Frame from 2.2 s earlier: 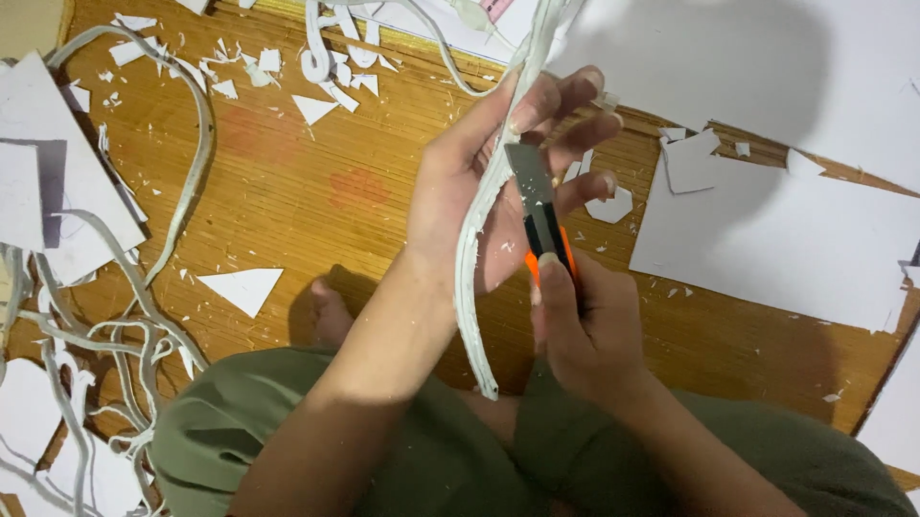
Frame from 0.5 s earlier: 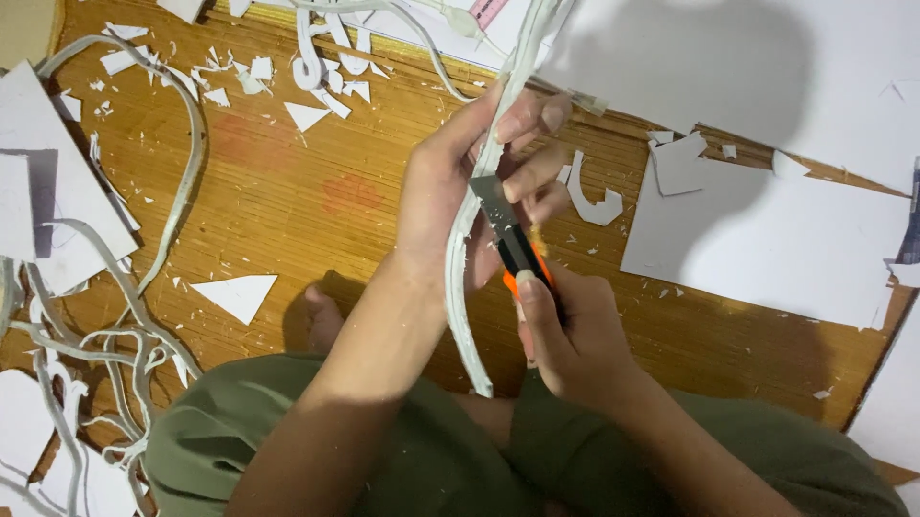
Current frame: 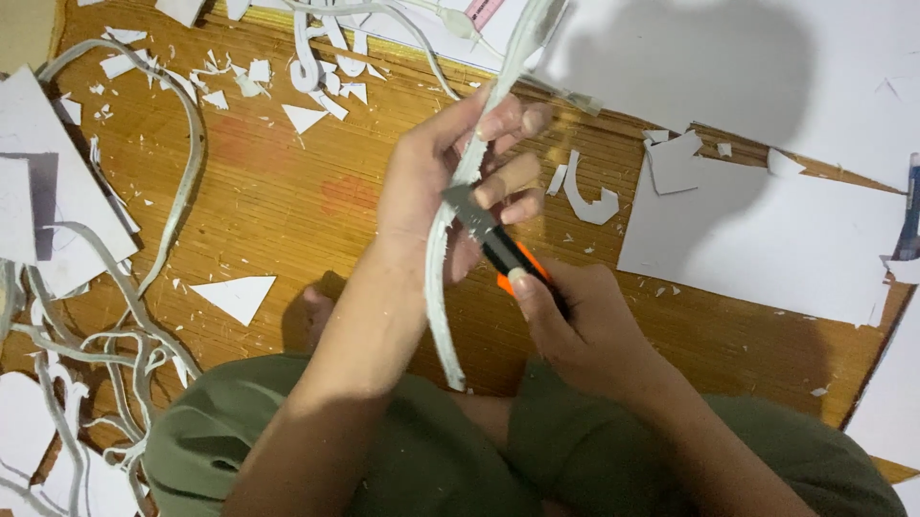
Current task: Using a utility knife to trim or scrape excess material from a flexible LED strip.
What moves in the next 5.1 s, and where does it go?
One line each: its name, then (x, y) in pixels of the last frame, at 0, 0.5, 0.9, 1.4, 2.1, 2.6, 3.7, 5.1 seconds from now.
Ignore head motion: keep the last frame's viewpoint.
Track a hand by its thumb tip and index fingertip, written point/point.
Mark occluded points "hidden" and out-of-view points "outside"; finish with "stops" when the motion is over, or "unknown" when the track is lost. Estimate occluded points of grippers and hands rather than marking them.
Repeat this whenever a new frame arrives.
white flexible LED strip: (470, 165) (477, 166) (481, 167) (482, 160) (485, 160) (488, 159) (492, 157) (483, 160)
left hand: (480, 90)/(472, 137) (494, 94)/(496, 132) (492, 92)/(490, 140) (488, 91)/(489, 137) (486, 95)/(488, 148) (491, 94)/(493, 154) (493, 93)/(503, 150) (483, 87)/(491, 142)
right hand: (524, 286)/(509, 306) (534, 274)/(536, 315) (515, 296)/(507, 326) (510, 296)/(503, 327) (518, 284)/(505, 313) (519, 283)/(509, 320) (528, 285)/(517, 321) (521, 289)/(509, 318)

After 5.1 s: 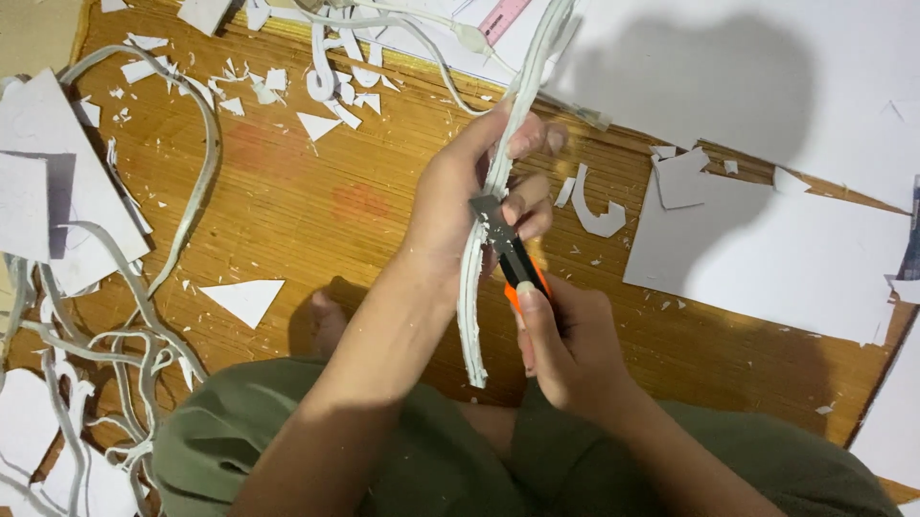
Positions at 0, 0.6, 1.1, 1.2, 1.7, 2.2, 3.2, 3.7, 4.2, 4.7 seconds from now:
white flexible LED strip: (497, 172) (498, 174) (493, 170) (495, 170) (493, 172) (495, 176) (500, 177) (514, 177) (551, 184) (567, 199)
orange and black utility knife: (519, 270) (524, 267) (512, 272) (513, 272) (510, 274) (513, 274) (561, 247) (586, 256) (618, 242) (641, 217)
left hand: (499, 106)/(505, 156) (502, 113)/(505, 163) (500, 111)/(499, 157) (499, 112)/(498, 157) (497, 107)/(496, 157) (500, 110)/(499, 160) (494, 122)/(515, 165) (507, 121)/(528, 182) (551, 148)/(583, 216) (568, 170)/(620, 214)
right hand: (528, 297)/(515, 326) (530, 294)/(518, 319) (525, 296)/(511, 330) (525, 294)/(511, 331) (524, 296)/(510, 335) (521, 301)/(515, 330) (558, 273)/(544, 292) (541, 286)/(543, 289) (568, 272)/(551, 249) (572, 250)/(576, 256)

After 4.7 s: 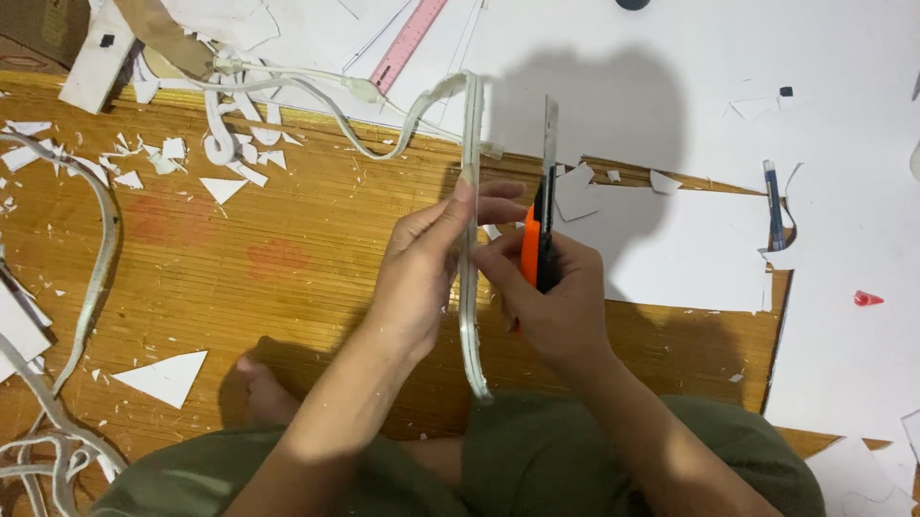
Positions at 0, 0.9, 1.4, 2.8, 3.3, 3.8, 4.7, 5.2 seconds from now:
white flexible LED strip: (469, 215) (466, 210) (459, 228) (411, 242) (384, 250) (401, 256) (404, 251) (400, 257)
orange and black utility knife: (539, 223) (510, 238) (497, 253) (450, 330) (488, 264) (470, 261) (483, 250) (467, 266)
left hand: (461, 190)/(516, 224) (446, 172)/(497, 201) (452, 181)/(480, 189) (364, 144)/(418, 206) (426, 228)/(417, 161) (405, 136)/(436, 186) (416, 150)/(461, 143) (417, 145)/(425, 200)
right hand: (483, 261)/(488, 266) (468, 279)/(477, 281) (460, 284)/(476, 288) (433, 399)/(431, 389) (499, 281)/(493, 313) (475, 281)/(462, 267) (491, 273)/(493, 304) (473, 290)/(487, 320)

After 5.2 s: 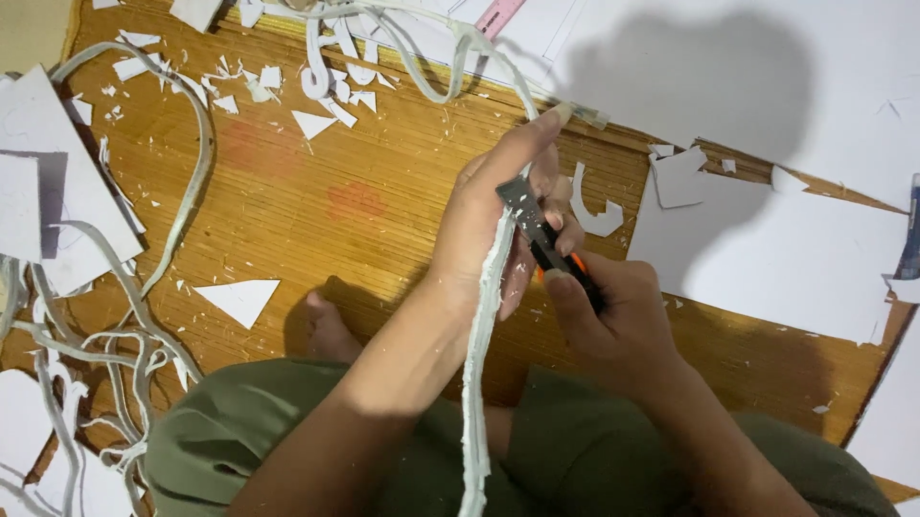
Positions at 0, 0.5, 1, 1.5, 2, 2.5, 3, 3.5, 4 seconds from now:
white flexible LED strip: (503, 237) (493, 228) (502, 240) (496, 242) (495, 219) (553, 245) (549, 225) (469, 232) (489, 237)
orange and black utility knife: (555, 256) (536, 280) (569, 251) (556, 255) (540, 281) (576, 253) (606, 278) (528, 303) (582, 251)
left hand: (543, 120)/(539, 180) (539, 129)/(578, 118) (550, 130)/(563, 156) (548, 131)/(531, 170) (533, 117)/(519, 181) (552, 153)/(573, 183) (520, 126)/(541, 154) (499, 116)/(492, 162) (533, 155)/(550, 158)
right hand: (558, 282)/(566, 314) (540, 310)/(553, 322) (563, 271)/(565, 288) (557, 279)/(571, 315) (538, 308)/(547, 324) (532, 297)/(556, 308) (573, 348)/(556, 366) (508, 356)/(481, 342) (592, 264)/(600, 263)

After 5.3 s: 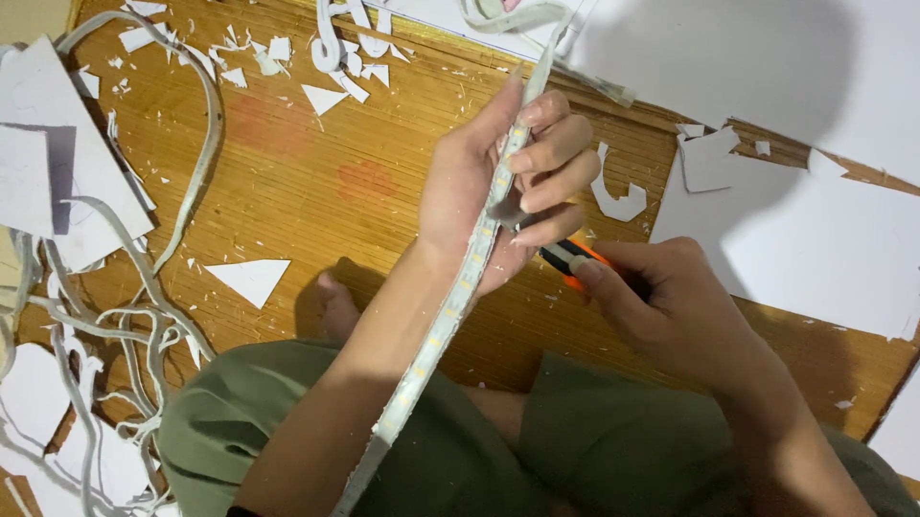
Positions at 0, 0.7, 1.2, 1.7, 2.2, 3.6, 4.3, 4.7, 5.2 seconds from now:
white flexible LED strip: (489, 220) (483, 222) (482, 224) (496, 231) (488, 237) (483, 269) (473, 259) (476, 273) (474, 280)
orange and black utility knife: (575, 260) (552, 259) (567, 242) (561, 239) (552, 254) (539, 278) (522, 278) (534, 284) (534, 289)
left hand: (510, 75)/(514, 125) (489, 62)/(505, 119) (419, 51)/(510, 120) (444, 54)/(518, 132) (429, 66)/(520, 134) (501, 74)/(517, 157) (477, 48)/(486, 132) (529, 70)/(521, 157) (552, 91)/(551, 179)
right hand: (584, 270)/(588, 308) (568, 276)/(575, 316) (584, 261)/(579, 302) (576, 257)/(572, 259) (564, 271)/(574, 298) (556, 296)/(548, 298) (542, 294)/(549, 341) (554, 302)/(545, 318) (556, 309)/(557, 328)

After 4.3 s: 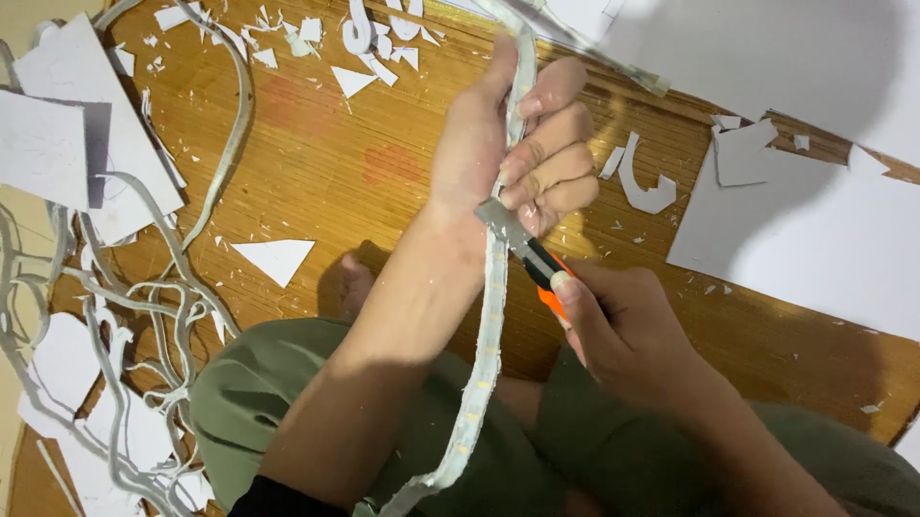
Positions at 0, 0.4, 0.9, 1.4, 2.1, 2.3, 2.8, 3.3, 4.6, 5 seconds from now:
white flexible LED strip: (496, 247) (498, 261) (496, 268) (499, 248) (508, 233) (544, 221) (574, 215) (595, 258) (517, 203) (545, 194)
orange and black utility knife: (543, 269) (555, 275) (555, 280) (539, 273) (590, 258) (633, 256) (663, 231) (649, 205) (689, 245) (601, 222)
left hand: (509, 26)/(515, 115) (564, 49)/(551, 141) (586, 72)/(582, 166) (486, 31)/(499, 117) (468, 28)/(520, 105) (484, 36)/(558, 121) (521, 61)/(573, 128) (614, 133)/(623, 160) (552, 54)/(581, 101) (594, 68)/(606, 122)
right hand: (564, 286)/(569, 334) (575, 294)/(565, 310) (577, 301)/(576, 321) (555, 296)/(555, 348) (553, 283)/(558, 311) (583, 269)/(566, 265) (597, 230)/(601, 253) (617, 224)/(628, 240) (617, 255)/(628, 261) (620, 236)/(606, 281)

